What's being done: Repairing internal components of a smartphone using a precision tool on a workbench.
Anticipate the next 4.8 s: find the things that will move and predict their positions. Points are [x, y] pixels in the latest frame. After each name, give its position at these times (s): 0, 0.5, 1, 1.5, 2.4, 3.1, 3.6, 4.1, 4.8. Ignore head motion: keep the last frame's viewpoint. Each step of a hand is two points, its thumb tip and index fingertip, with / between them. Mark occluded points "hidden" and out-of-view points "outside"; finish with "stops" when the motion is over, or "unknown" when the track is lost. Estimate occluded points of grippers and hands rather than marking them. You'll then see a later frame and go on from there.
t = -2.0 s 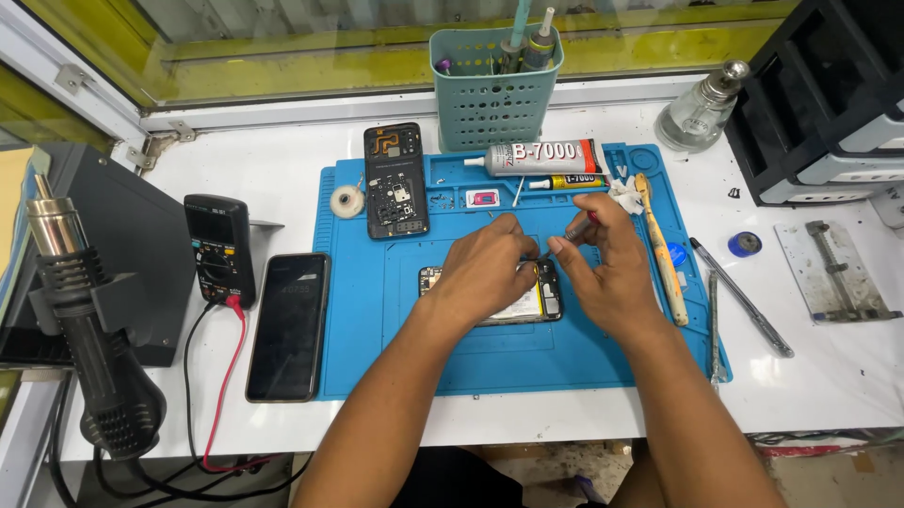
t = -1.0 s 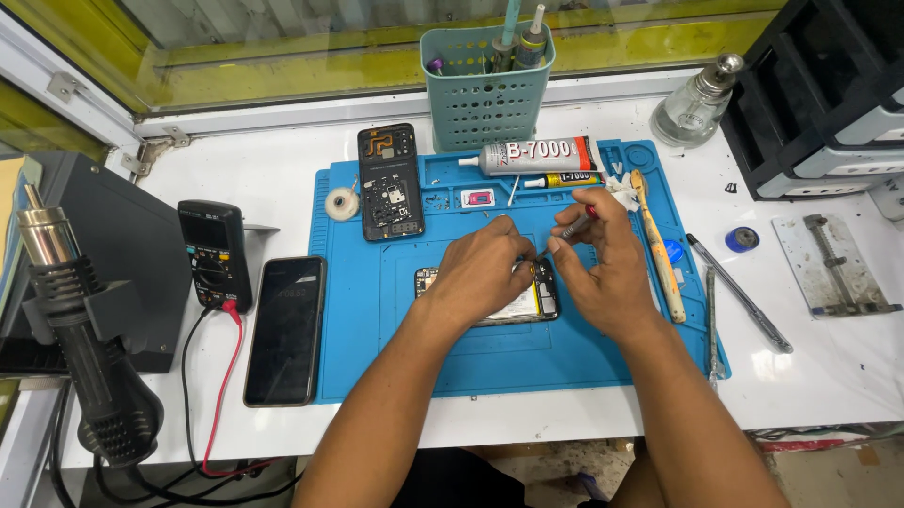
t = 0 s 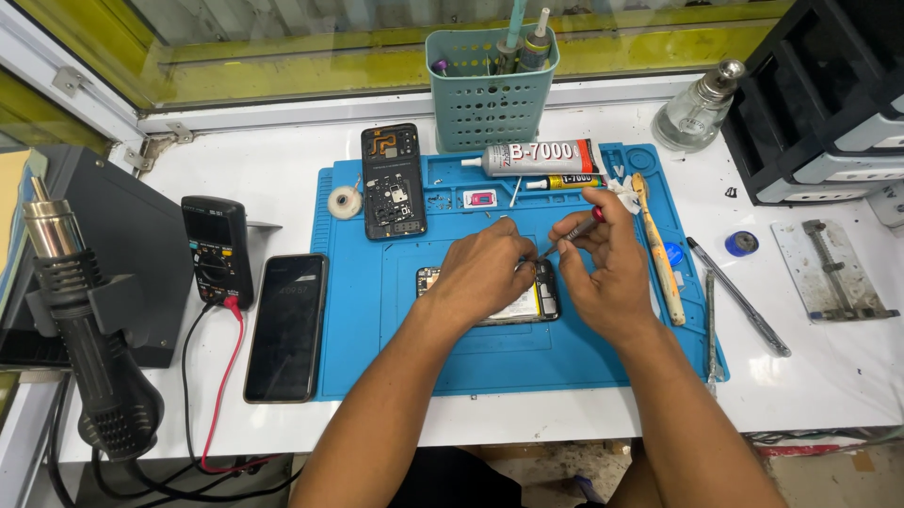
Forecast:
precision screwdriver with red cap: [575, 233] [578, 234] [584, 234] [582, 237] [563, 244] [563, 240] [564, 237] [561, 240] [549, 241]
left hand: [525, 265]/[526, 265] [526, 265]/[526, 262] [525, 262]/[522, 264] [499, 236]/[500, 237] [480, 243]/[486, 244] [476, 242]/[487, 245] [477, 228]/[486, 223] [529, 273]/[533, 274] [532, 273]/[526, 272]
right hand: [565, 244]/[589, 191] [568, 243]/[596, 189] [578, 242]/[605, 187] [576, 247]/[596, 192] [552, 248]/[553, 210] [556, 250]/[555, 206] [546, 244]/[557, 200] [554, 241]/[549, 209] [544, 252]/[538, 210]

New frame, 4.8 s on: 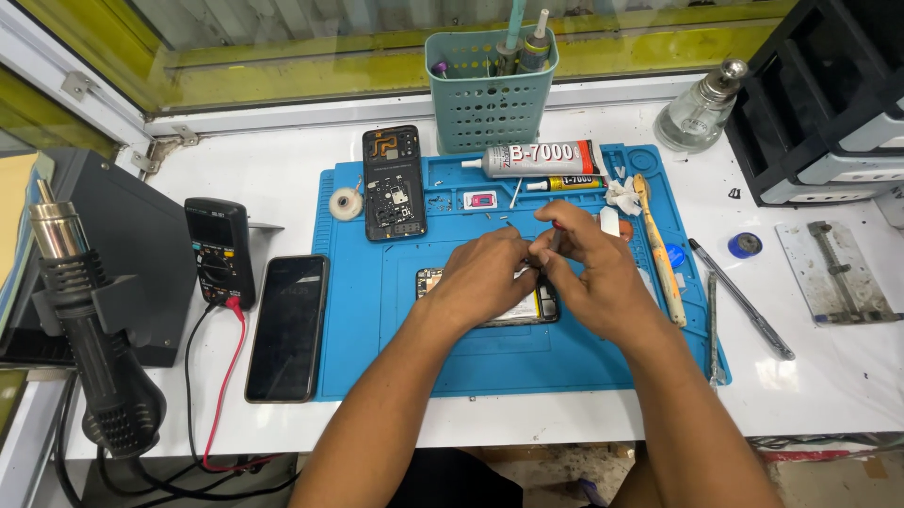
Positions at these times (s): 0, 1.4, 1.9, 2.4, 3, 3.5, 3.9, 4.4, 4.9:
precision screwdriver with red cap: [548, 243] [573, 240] [561, 249] [558, 252] [572, 248] [569, 245] [571, 248] [573, 243] [576, 240]
right hand: [543, 254]/[536, 212] [552, 255]/[573, 202] [552, 264]/[549, 217] [553, 263]/[548, 224] [567, 246]/[568, 216] [554, 254]/[562, 217] [566, 259]/[565, 217] [562, 248]/[568, 208] [560, 247]/[573, 206]

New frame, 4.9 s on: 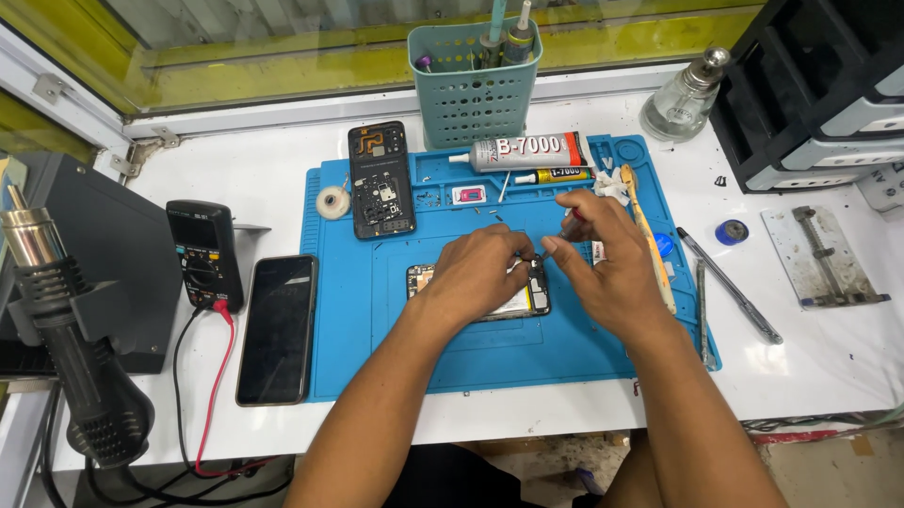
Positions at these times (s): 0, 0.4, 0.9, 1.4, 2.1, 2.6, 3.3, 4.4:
right hand: [549, 239]/[560, 197] [562, 243]/[557, 200] [555, 249]/[555, 202] [559, 246]/[562, 197] [559, 247]/[566, 194] [558, 244]/[570, 191] [562, 242]/[576, 188] [566, 240]/[585, 187]

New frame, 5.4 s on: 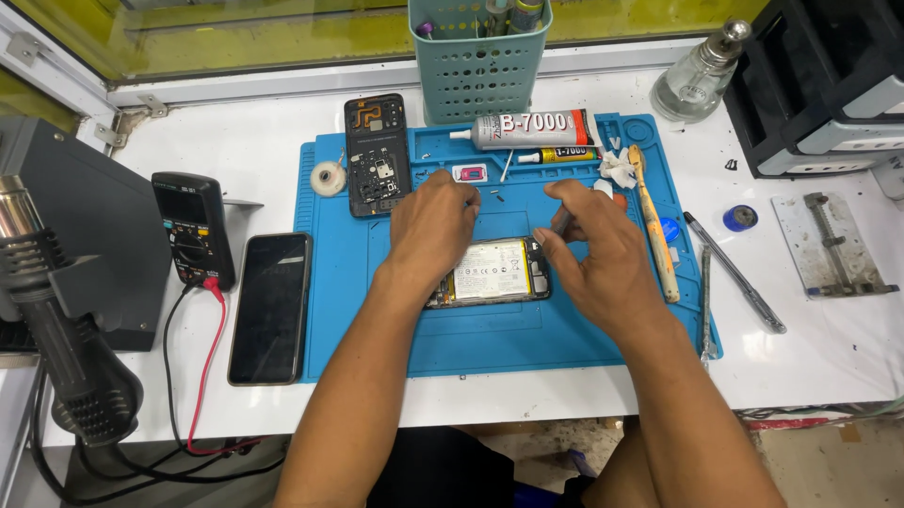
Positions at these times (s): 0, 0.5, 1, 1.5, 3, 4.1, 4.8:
left hand: [467, 210]/[472, 209] [474, 220]/[474, 223] [476, 220]/[474, 224] [514, 233]/[512, 236] [519, 249]/[515, 250] stops
right hand: [544, 231]/[547, 188] [550, 232]/[550, 191] [548, 225]/[555, 186] [562, 228]/[572, 182] [526, 238]/[535, 193] [557, 232]/[544, 191] [562, 234]/[560, 184]

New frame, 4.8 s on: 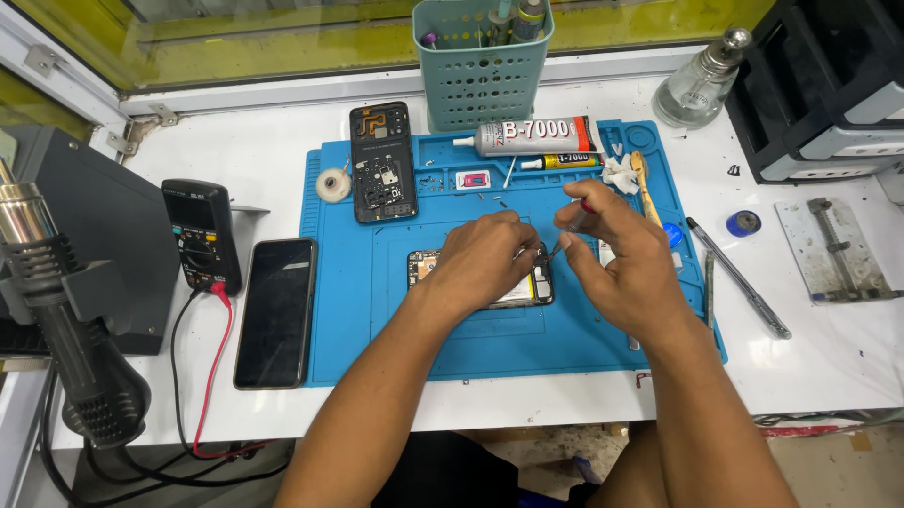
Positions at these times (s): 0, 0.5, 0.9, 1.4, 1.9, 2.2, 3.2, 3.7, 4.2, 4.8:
right hand: [568, 238]/[566, 188] [569, 235]/[567, 187] [567, 244]/[558, 196] [554, 236]/[555, 194] [565, 231]/[570, 182] [573, 237]/[572, 185] [573, 234]/[582, 178] [570, 237]/[585, 180] [577, 231]/[581, 178] [580, 230]/[591, 175]

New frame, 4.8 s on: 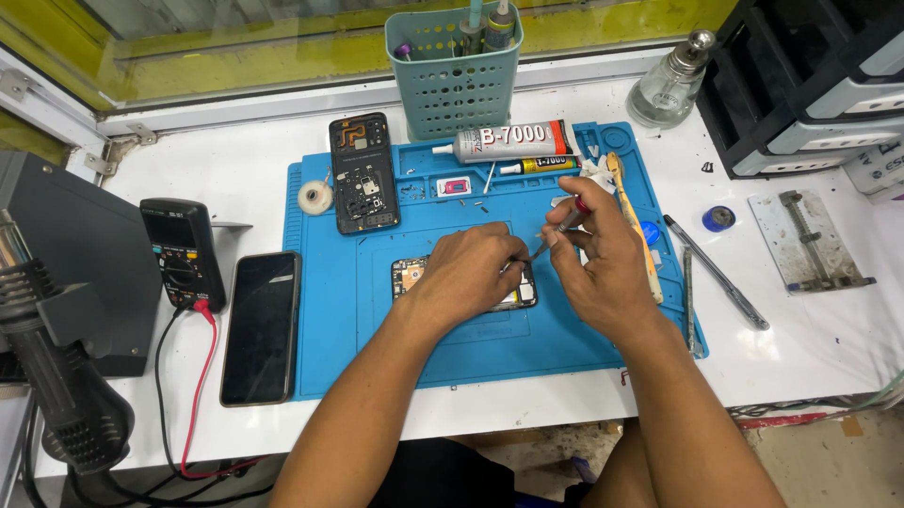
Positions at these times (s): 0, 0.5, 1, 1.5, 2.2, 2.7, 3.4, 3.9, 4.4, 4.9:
precision screwdriver with red cap: [562, 226] [569, 223] [575, 224] [564, 228] [549, 231] [530, 240] [528, 236] [516, 242] [518, 243] [524, 243]
left hand: [513, 265]/[519, 263] [515, 263]/[514, 265] [452, 216]/[465, 212] [457, 229]/[466, 228] [476, 236]/[481, 233] [492, 249]/[494, 250] [488, 248]/[490, 256] [489, 250]/[493, 250] [489, 249]/[493, 254] [489, 249]/[493, 258]
right hand: [556, 233]/[562, 179] [564, 228]/[578, 175] [569, 225]/[586, 173] [560, 232]/[571, 180] [543, 241]/[544, 191] [515, 244]/[520, 199] [522, 244]/[521, 200] [510, 249]/[505, 204] stops

